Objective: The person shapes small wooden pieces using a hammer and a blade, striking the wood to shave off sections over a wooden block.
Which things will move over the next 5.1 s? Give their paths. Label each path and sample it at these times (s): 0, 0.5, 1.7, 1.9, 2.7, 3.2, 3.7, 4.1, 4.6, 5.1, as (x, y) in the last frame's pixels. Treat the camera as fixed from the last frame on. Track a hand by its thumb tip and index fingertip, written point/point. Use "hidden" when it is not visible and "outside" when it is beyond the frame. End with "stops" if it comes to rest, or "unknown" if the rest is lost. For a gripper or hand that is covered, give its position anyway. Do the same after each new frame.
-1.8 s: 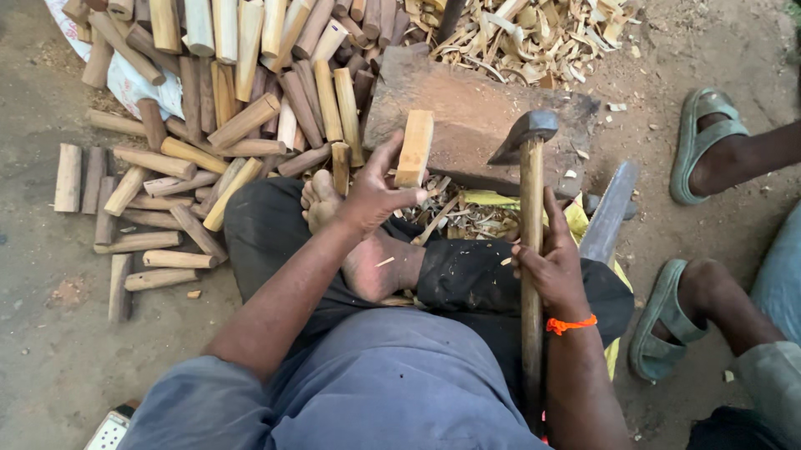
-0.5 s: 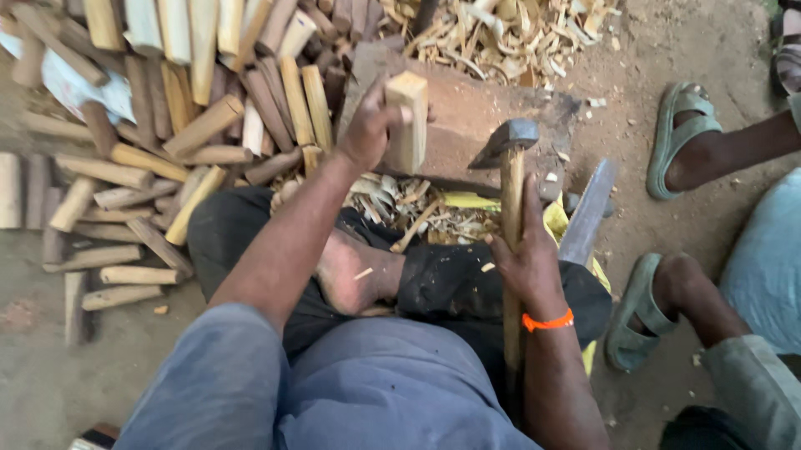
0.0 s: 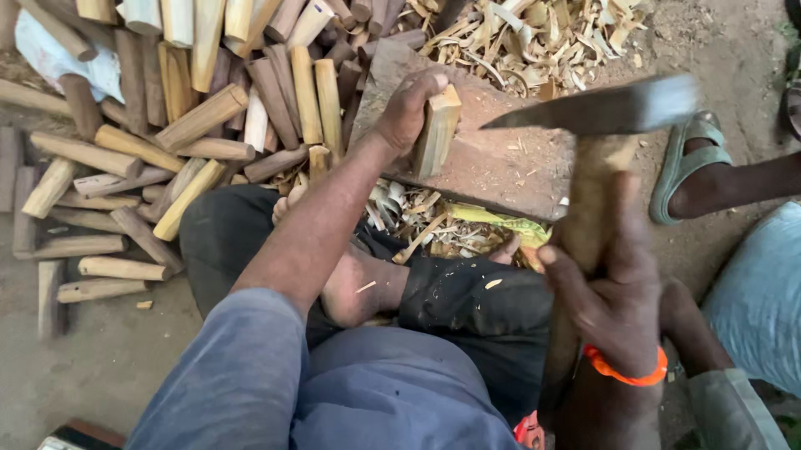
pale rectangular wood piece: (437, 130) (443, 137) (447, 151) (450, 148) (447, 141) (450, 137) (454, 130) (452, 120) (454, 121) (464, 115)
adze hammer with wooden handle: (591, 212) (624, 206) (566, 207) (605, 203) (563, 195) (588, 203) (610, 198) (506, 205) (499, 206) (494, 215)
left hand: (441, 80)/(455, 93) (446, 94)/(460, 108) (451, 104)/(461, 119) (453, 103)/(461, 117) (452, 92)/(464, 107) (455, 86)/(461, 106) (460, 84)/(466, 102) (463, 81)/(462, 100) (461, 76)/(460, 98) (468, 87)/(462, 105)
right hand: (543, 256)/(616, 179) (571, 244)/(674, 159) (525, 233)/(576, 143) (556, 243)/(636, 146) (529, 230)/(556, 165) (534, 241)/(610, 145) (556, 250)/(630, 160) (492, 231)/(514, 145) (484, 234)/(509, 148) (483, 241)/(498, 167)

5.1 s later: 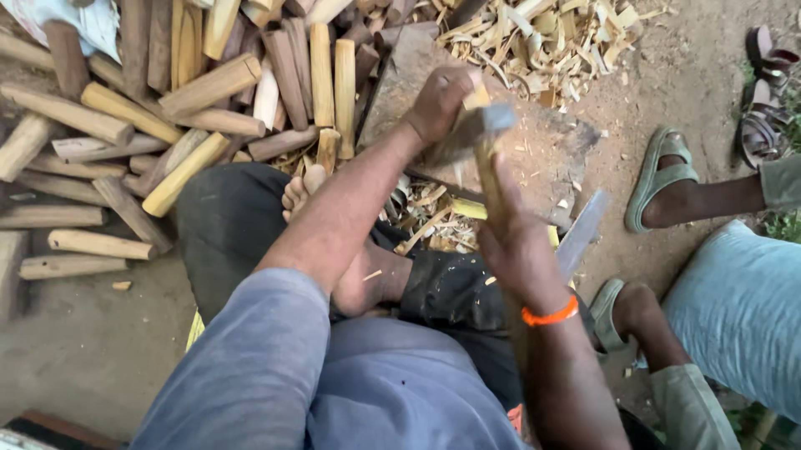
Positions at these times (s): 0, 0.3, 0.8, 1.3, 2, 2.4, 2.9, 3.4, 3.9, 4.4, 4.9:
pale rectangular wood piece: (466, 110) (461, 113) (459, 108) (452, 99) (448, 97) (522, 159) (303, 97) (122, 256) (277, 363) (511, 134) (502, 113)
adze hammer with wooden handle: (496, 206) (513, 213) (518, 193) (490, 204) (558, 192) (592, 226) (590, 215) (575, 233) (569, 255) (576, 240) (571, 248)
left hand: (474, 82)/(464, 101) (462, 57)/(464, 80) (464, 66)/(469, 76) (465, 54)/(465, 77) (471, 84)/(469, 87) (530, 187)/(509, 150) (175, 35)/(224, 25) (53, 301)/(96, 272) outside/(287, 310) (485, 198)/(478, 125) (478, 139)/(485, 94)
right hand: (483, 231)/(503, 160) (487, 230)/(519, 156) (492, 217)/(530, 136) (476, 229)/(493, 155) (532, 228)/(574, 165) (556, 251)/(614, 207) (557, 254)/(597, 200) (550, 270)/(585, 213) (542, 280)/(589, 226) (545, 265)/(594, 214) (538, 278)/(589, 226)

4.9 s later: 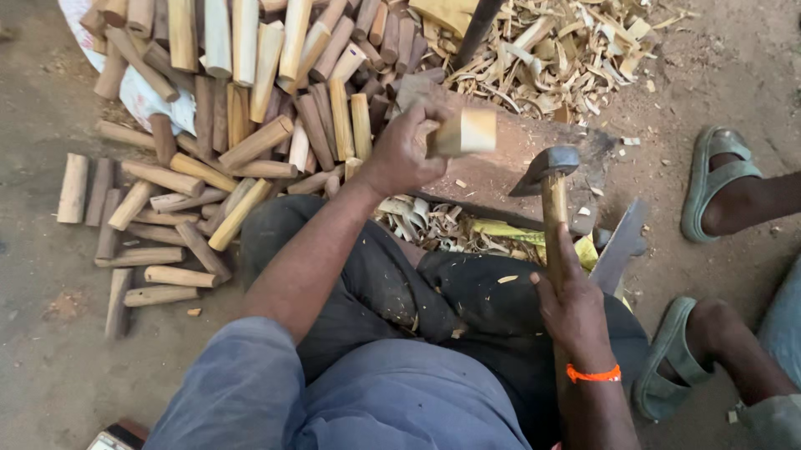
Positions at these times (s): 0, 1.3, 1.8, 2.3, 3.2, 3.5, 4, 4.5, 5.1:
pale rectangular wood piece: (464, 132) (423, 113) (460, 182) (463, 182) (434, 117) (434, 119) (439, 133) stops
adze hammer with wooden handle: (557, 244) (561, 245) (560, 244) (562, 244) (563, 240) (567, 239) (555, 223) (490, 200) (477, 210)
left hand: (449, 157)/(446, 120) (417, 120)/(421, 85) (461, 195)/(462, 166) (465, 197)/(465, 166) (436, 67)/(439, 65) (432, 73)/(439, 67) (440, 87)/(447, 88) (441, 92)/(445, 102) (440, 82)/(444, 90)
right hand: (531, 277)/(568, 221) (538, 278)/(572, 225) (536, 280)/(572, 226) (538, 282)/(572, 228) (539, 272)/(577, 216) (543, 272)/(581, 219) (537, 258)/(567, 190) (487, 245)/(509, 169) (473, 253)/(476, 180)

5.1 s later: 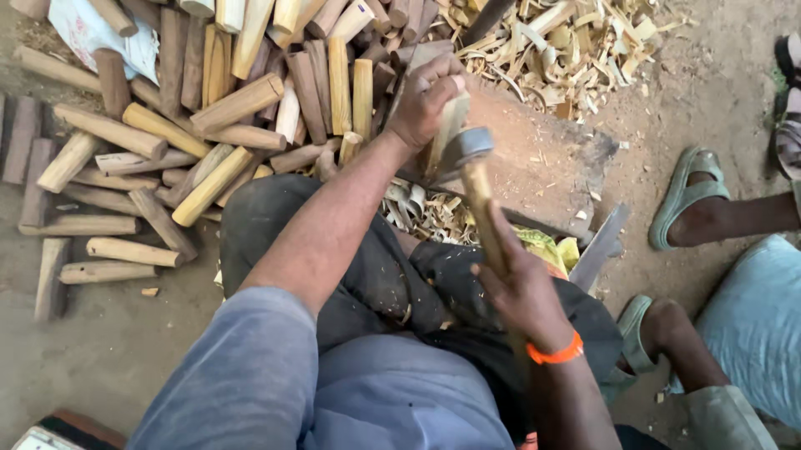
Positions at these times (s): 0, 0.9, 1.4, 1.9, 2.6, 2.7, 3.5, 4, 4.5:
adze hammer with wooden handle: (486, 222) (500, 234) (499, 236) (592, 221) (514, 222) (510, 223) (648, 194) (728, 196) (730, 203)
left hand: (460, 72)/(461, 82) (466, 77)/(462, 68) (465, 83)/(466, 78) (466, 82)/(466, 82) (459, 83)/(473, 98) (463, 86)/(470, 99) stops
right hand: (472, 265)/(492, 193) (483, 266)/(518, 203) (482, 266)/(520, 198) (537, 257)/(609, 188) (492, 242)/(532, 170) (491, 249)/(531, 175) (579, 265)/(716, 188) (615, 273)/(783, 197) (618, 279)/(785, 204)

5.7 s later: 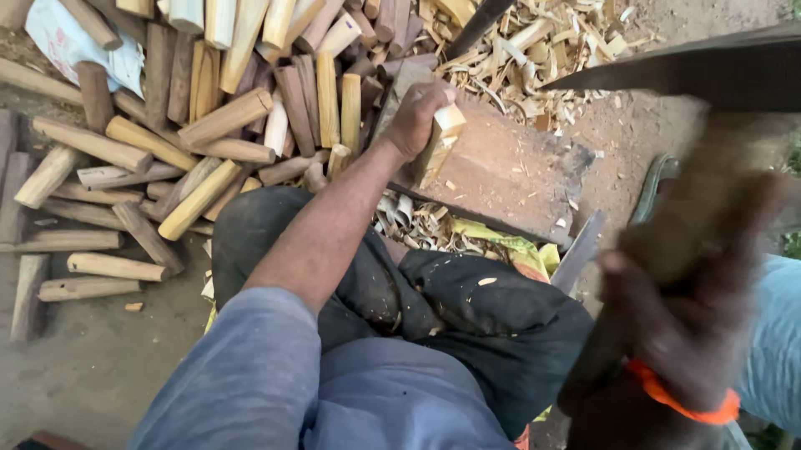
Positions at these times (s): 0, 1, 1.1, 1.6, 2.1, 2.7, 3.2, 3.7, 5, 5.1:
pale rectangular wood piece: (439, 146) (441, 140) (443, 147) (442, 135) (443, 134) (435, 130) (438, 123) (438, 125) (432, 107) (430, 105)
adze hammer with wooden handle: (695, 200) (615, 197) (703, 206) (500, 205) (497, 216) (708, 233) (492, 217) (484, 218) (523, 237) (524, 237)
left hand: (445, 96)/(454, 112) (447, 93)/(456, 111) (449, 92)/(459, 111) (447, 85)/(458, 101) (452, 87)/(460, 109) (440, 77)/(452, 96) (434, 68)/(445, 83) (444, 82)/(445, 81) (415, 53)/(437, 63) (412, 51)/(439, 61)
right hand: (601, 269)/(745, 189) (563, 263)/(634, 181) (605, 268)/(691, 200) (487, 240)/(520, 163) (501, 261)/(531, 183) (604, 257)/(700, 176) (474, 240)/(502, 166) (482, 249)/(505, 177) (496, 249)/(543, 190) (500, 251)/(547, 190)

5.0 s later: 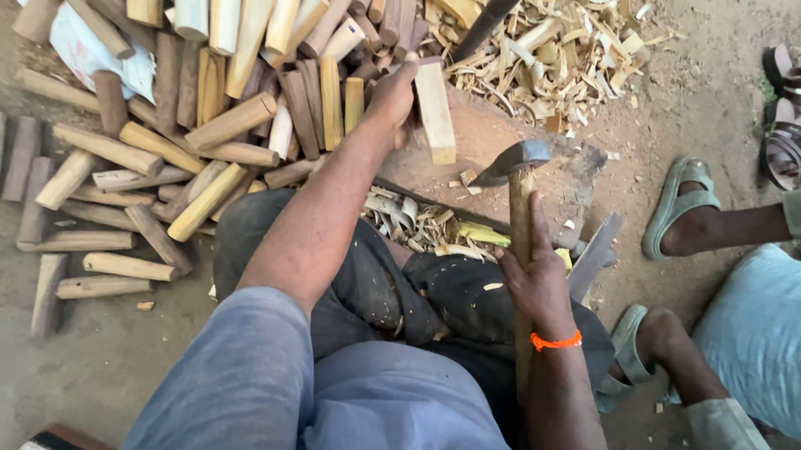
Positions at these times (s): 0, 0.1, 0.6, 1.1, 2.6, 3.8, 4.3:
pale rectangular wood piece: (434, 111) (432, 109) (434, 99) (431, 109) (429, 124) (451, 104) (456, 143)
adze hammer with wooden handle: (522, 238) (523, 238) (567, 234) (569, 244) (575, 267) (550, 238) (573, 248)
left hand: (415, 59)/(438, 68) (411, 58)/(440, 66) (420, 41)/(419, 41) (423, 44)/(426, 50) (439, 122)/(413, 56) (431, 76)/(460, 53) (464, 140)/(451, 100)
right hand: (498, 250)/(543, 190) (502, 252)/(547, 190) (551, 243)/(574, 208) (433, 232)/(427, 191) (537, 286)/(582, 240) (516, 282)/(545, 228) (534, 302)/(586, 242)

